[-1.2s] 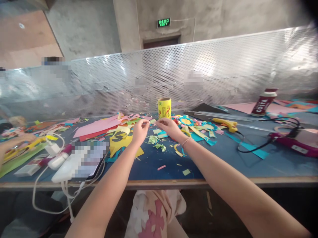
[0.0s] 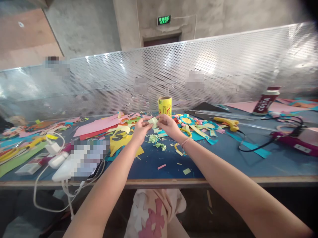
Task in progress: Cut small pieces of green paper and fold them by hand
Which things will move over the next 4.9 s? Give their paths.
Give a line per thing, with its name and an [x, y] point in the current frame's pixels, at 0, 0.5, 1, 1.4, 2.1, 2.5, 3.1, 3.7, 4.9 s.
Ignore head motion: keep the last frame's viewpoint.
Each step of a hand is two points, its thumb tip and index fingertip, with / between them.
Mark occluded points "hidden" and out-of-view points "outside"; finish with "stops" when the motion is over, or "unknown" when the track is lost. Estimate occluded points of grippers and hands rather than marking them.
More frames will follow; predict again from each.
left hand: [155, 124]/[150, 119] [155, 125]/[150, 119] [155, 123]/[155, 123] [150, 123]/[151, 124] [154, 124]/[154, 125] [155, 125]/[154, 124] [153, 124]/[150, 121] [155, 125]/[152, 124] [153, 123]/[151, 120]

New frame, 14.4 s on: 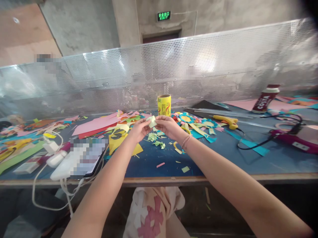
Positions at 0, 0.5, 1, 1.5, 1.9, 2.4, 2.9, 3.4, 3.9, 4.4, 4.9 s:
left hand: [151, 120]/[150, 119] [153, 122]/[151, 121] [156, 125]/[153, 122] [155, 125]/[153, 122] [154, 125]/[152, 123] [153, 123]/[152, 121] [152, 121]/[154, 121] [154, 123]/[154, 124] [155, 124]/[153, 126] [156, 125]/[154, 124] [153, 123]/[152, 123]

